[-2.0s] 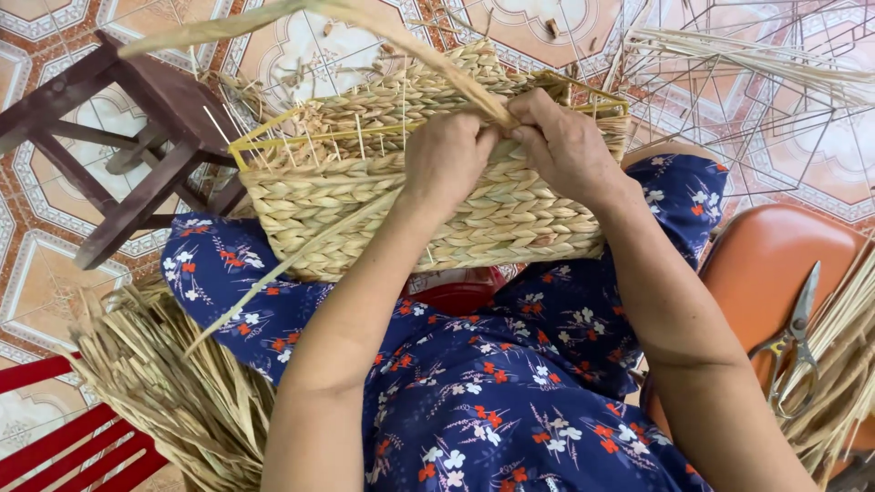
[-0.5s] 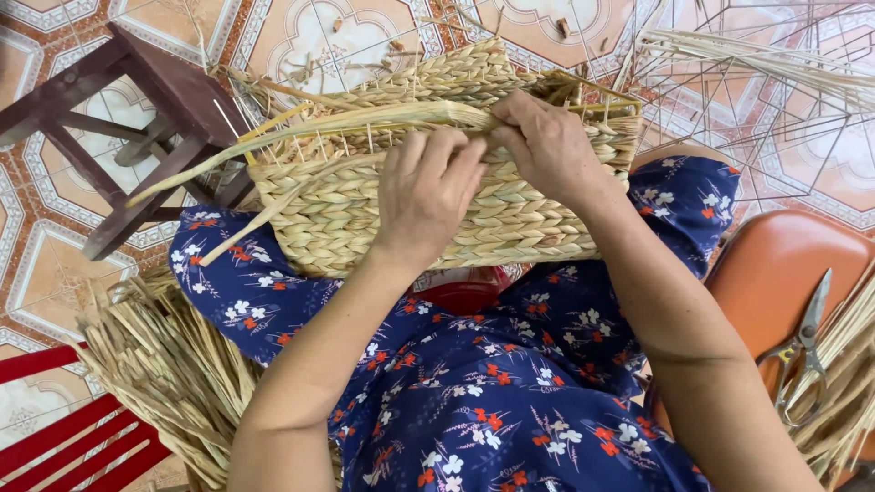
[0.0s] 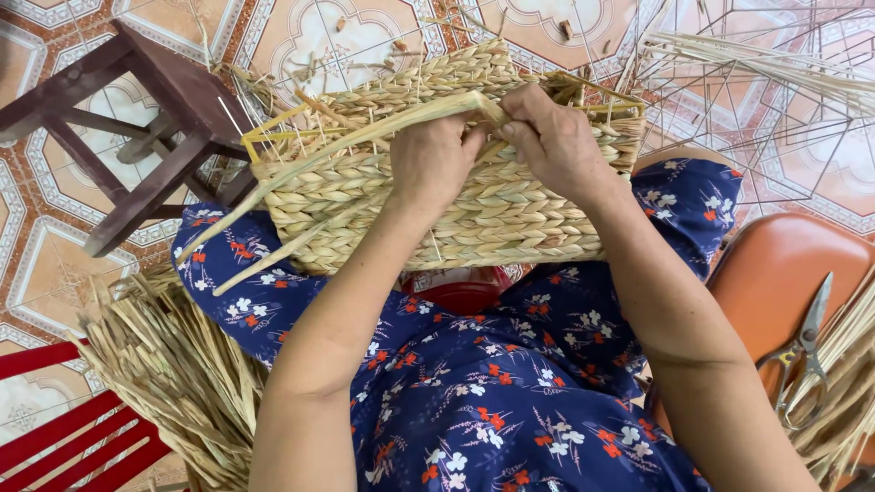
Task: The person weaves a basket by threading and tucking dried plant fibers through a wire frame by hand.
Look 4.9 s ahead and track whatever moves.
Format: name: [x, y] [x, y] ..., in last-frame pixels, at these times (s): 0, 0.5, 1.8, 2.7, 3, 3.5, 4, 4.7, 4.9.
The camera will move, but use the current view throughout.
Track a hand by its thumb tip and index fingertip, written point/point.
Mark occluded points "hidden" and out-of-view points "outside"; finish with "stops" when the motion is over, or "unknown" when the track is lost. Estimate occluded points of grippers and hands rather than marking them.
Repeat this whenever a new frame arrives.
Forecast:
tan dried fiber strand: [328, 148] [309, 142] [267, 109] [316, 213] [309, 197] [262, 176] [261, 131] [419, 221] [452, 163]
pale dried fiber strand: [335, 221] [326, 247] [288, 163] [327, 222] [303, 219] [266, 183] [398, 56] [461, 44] [332, 71]
left hand: [484, 131]/[475, 130] [441, 150]/[423, 143] [476, 141]/[448, 134] [469, 150]/[465, 131] [409, 155]/[409, 139] [398, 159]/[400, 143] [441, 160]/[432, 126] [462, 118]/[449, 98] [462, 136]/[452, 130]
right hand: [506, 125]/[510, 108] [497, 130]/[494, 121] [480, 128]/[482, 117] [485, 125]/[475, 115] [476, 125]/[477, 117] [457, 145]/[450, 118] [461, 126]/[467, 106] [494, 109]/[487, 104] [500, 5]/[493, 6]

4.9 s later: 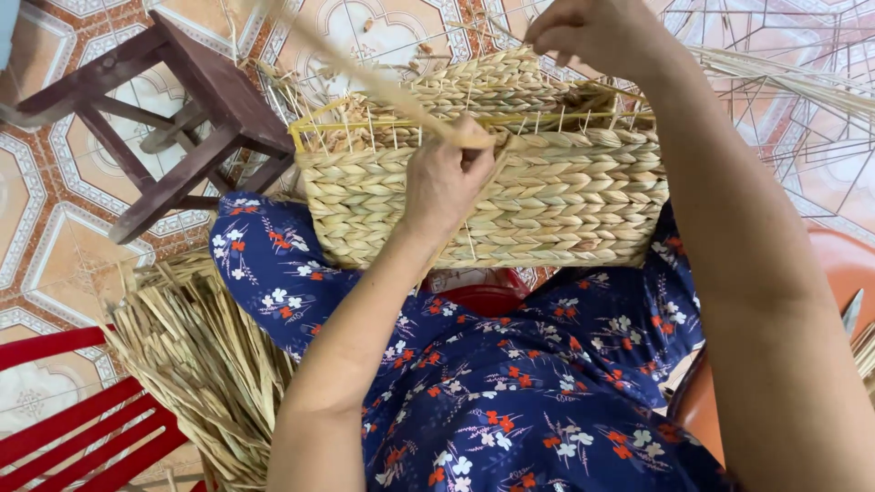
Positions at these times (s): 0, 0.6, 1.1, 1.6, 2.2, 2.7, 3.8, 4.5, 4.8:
woven basket with yellow wire frame: [485, 171] [483, 174] [486, 172] [490, 168] [487, 174] [489, 175] [485, 182] [488, 191] [488, 195]
pale dried fiber strand: [376, 85] [643, 112] [466, 158] [518, 55] [477, 133] [381, 186] [361, 172] [374, 213] [377, 213]
left hand: [497, 148]/[488, 143] [506, 144]/[489, 121] [505, 145]/[496, 134] [481, 145]/[474, 134] [469, 146]/[460, 151] [326, 211]/[334, 215] [333, 192]/[323, 186] [382, 244]/[342, 226] [392, 245]/[343, 223]
right hand: [538, 25]/[531, 26] [495, 132]/[495, 137] [501, 128]/[499, 137] [548, 99]/[557, 87] [494, 131]/[490, 129] [508, 89]/[501, 87] [656, 124]/[638, 122] [652, 111]/[636, 114] [649, 115]/[636, 115]

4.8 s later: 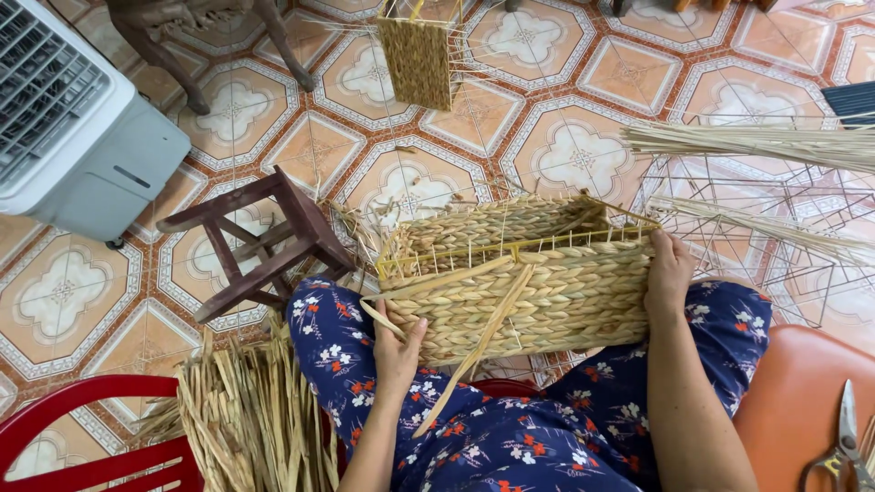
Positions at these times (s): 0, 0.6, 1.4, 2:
woven basket with yellow wire frame: [514, 284] [513, 278] [513, 277] [513, 265]
tan dried fiber strand: [479, 347] [479, 347] [542, 250] [422, 279]
pale dried fiber strand: [417, 287] [405, 282] [385, 276] [377, 275]
left hand: [424, 318]/[382, 294] [334, 309]/[329, 307] [523, 280]/[512, 248] [486, 256]/[497, 234]
right hand: [660, 232]/[649, 231] [649, 229]/[639, 232] [573, 222]/[562, 208] [561, 228]/[549, 219]

